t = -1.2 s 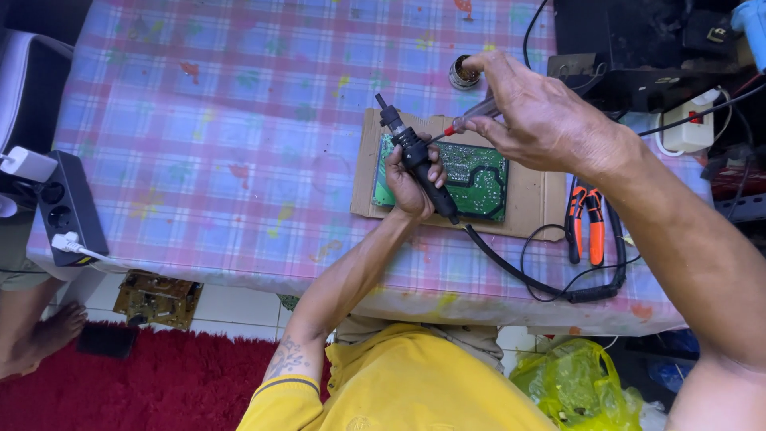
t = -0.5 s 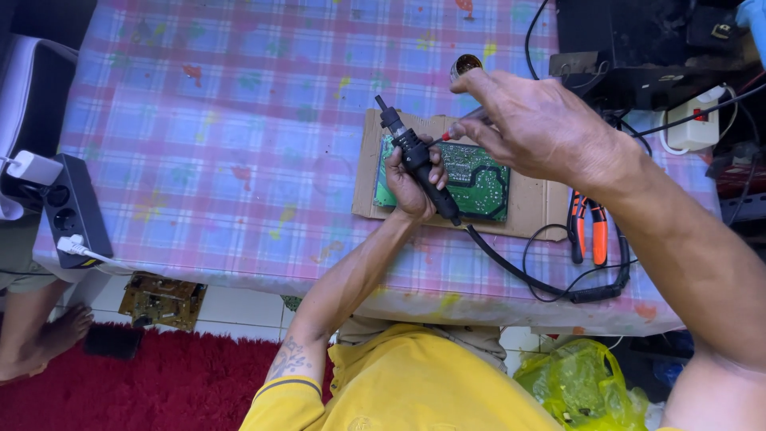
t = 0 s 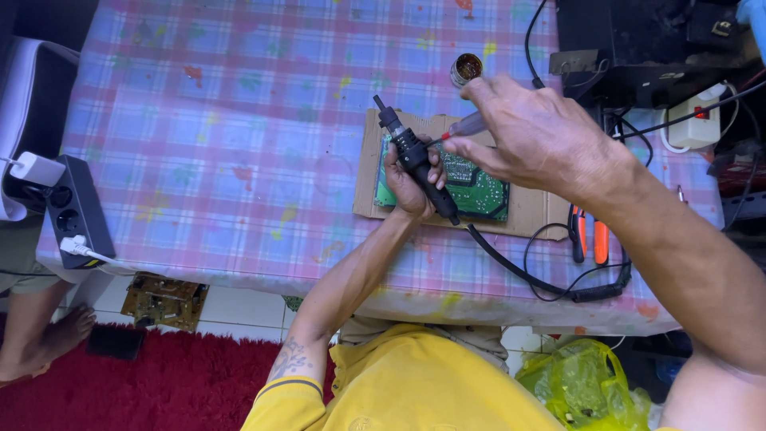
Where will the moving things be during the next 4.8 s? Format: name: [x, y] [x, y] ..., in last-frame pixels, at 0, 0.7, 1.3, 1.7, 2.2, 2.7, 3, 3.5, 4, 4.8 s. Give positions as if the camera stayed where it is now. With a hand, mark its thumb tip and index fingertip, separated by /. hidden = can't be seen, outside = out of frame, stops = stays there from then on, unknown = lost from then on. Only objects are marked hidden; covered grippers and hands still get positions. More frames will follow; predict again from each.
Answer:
clear-handled screwdriver: [464, 127] [455, 134] [448, 140] [455, 136] [452, 133] [449, 120] [474, 120] [526, 165] [520, 155] [469, 148]
left hand: [392, 144]/[428, 142] [394, 143]/[429, 143] [394, 143]/[431, 142] [393, 144]/[428, 144] [394, 142]/[432, 143] [393, 146]/[433, 138] [395, 144]/[438, 139] [402, 147]/[438, 131] stops
right hand: [448, 147]/[469, 96] [469, 134]/[438, 106] [467, 143]/[430, 117] [437, 148]/[446, 104] [448, 151]/[430, 109] [444, 133]/[462, 87] [523, 111]/[484, 90] [591, 161]/[552, 144] [579, 153]/[541, 136] [448, 162]/[463, 152]

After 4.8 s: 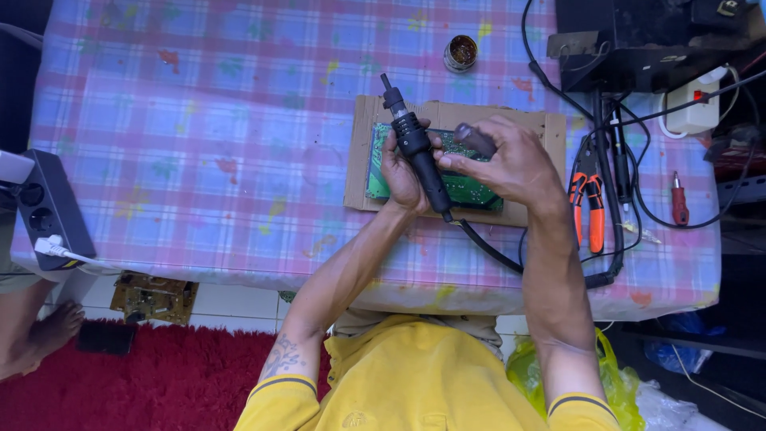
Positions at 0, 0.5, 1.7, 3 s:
clear-handled screwdriver: [464, 139] [463, 128] [434, 128] [462, 78]
left hand: [389, 133]/[427, 120] [388, 132]/[423, 119] [397, 129]/[422, 110] [373, 122]/[428, 103]
right hand: [443, 154]/[458, 142] [447, 140]/[450, 144] [419, 136]/[428, 126] [456, 90]/[466, 98]

